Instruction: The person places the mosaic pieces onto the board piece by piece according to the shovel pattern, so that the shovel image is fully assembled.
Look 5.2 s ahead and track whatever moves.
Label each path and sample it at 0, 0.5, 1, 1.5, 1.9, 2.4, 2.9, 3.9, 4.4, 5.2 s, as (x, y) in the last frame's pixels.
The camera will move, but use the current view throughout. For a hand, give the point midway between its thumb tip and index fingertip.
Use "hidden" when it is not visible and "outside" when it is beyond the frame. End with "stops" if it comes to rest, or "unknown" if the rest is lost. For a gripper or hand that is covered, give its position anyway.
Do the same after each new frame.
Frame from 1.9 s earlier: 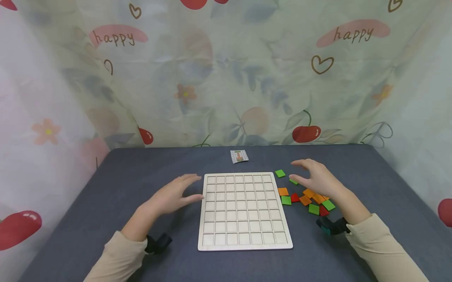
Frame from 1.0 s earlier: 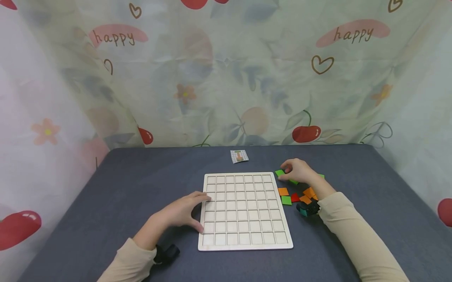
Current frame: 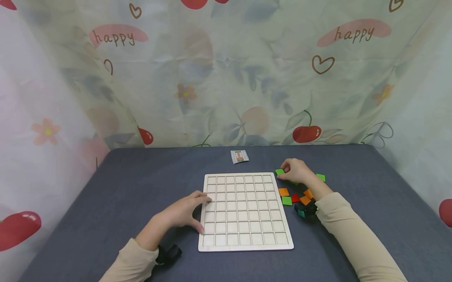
green square mosaic tile: (280, 172) (274, 171) (265, 173) (258, 176) (252, 176) (249, 177) stops
right hand: (278, 172) (273, 171) (264, 174) (256, 177) (251, 177) (247, 178) (247, 178) (283, 172) (293, 178) (294, 181)

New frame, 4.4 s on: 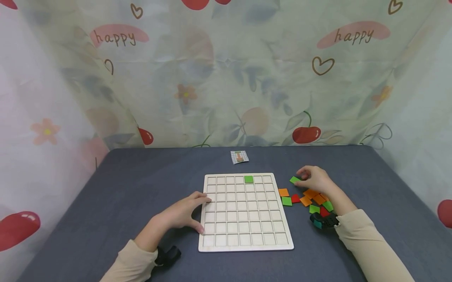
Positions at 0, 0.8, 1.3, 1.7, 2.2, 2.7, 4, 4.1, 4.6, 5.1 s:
green square mosaic tile: (295, 180) (295, 180) (294, 179) (289, 178) (279, 179) (268, 179) (243, 178) (242, 178) stops
right hand: (293, 179) (293, 181) (293, 181) (289, 178) (278, 179) (268, 179) (244, 177) (243, 178) stops

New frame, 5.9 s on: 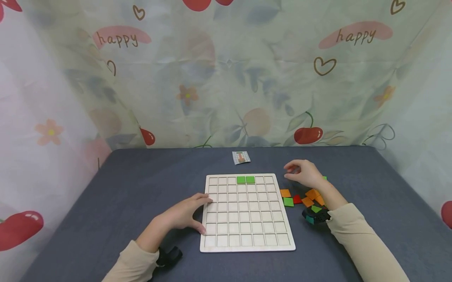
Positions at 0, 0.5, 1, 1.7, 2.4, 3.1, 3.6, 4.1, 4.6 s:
green square mosaic tile: (325, 178) (323, 178) (322, 178) (320, 177) (302, 173) (280, 174) (269, 176) (256, 175) (244, 176)
right hand: (283, 171) (311, 172) (318, 177) (317, 177) (300, 173) (278, 175) (267, 176) (254, 176) (242, 177)

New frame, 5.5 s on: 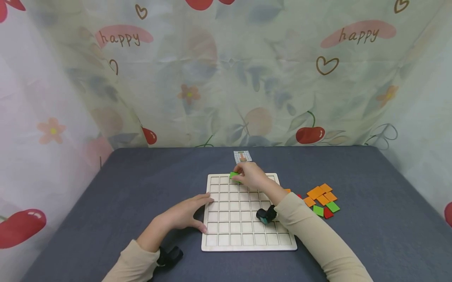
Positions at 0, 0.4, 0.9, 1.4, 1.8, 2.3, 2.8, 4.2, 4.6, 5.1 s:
orange square mosaic tile: (287, 190) (287, 190) (287, 190) (287, 190) (287, 190) (287, 190) (287, 190) (286, 183) (279, 183) (270, 184)
right hand: (232, 175) (231, 175) (231, 177) (233, 174) (257, 170) (280, 179) (288, 190) (287, 184) (280, 183) (272, 184)

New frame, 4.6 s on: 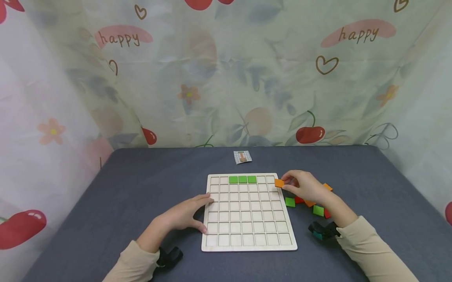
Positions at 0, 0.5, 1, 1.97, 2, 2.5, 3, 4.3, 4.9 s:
orange square mosaic tile: (279, 183) (271, 184) (264, 181) (245, 184) (245, 184) stops
right hand: (281, 183) (272, 184) (265, 181) (247, 184) (247, 184) (245, 185) (245, 186) (305, 190) (308, 194)

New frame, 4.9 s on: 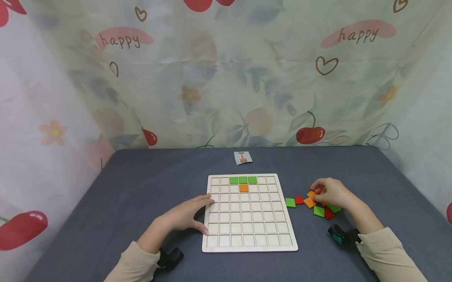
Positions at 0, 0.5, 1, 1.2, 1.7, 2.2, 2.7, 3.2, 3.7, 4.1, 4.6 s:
orange square mosaic tile: (311, 194) (312, 194) (311, 190) (306, 189) (292, 190) (280, 190) (264, 193) (256, 195) (250, 196) (247, 196) (245, 196)
right hand: (309, 194) (309, 195) (307, 189) (301, 189) (289, 189) (278, 190) (262, 192) (254, 193) (248, 194) stops

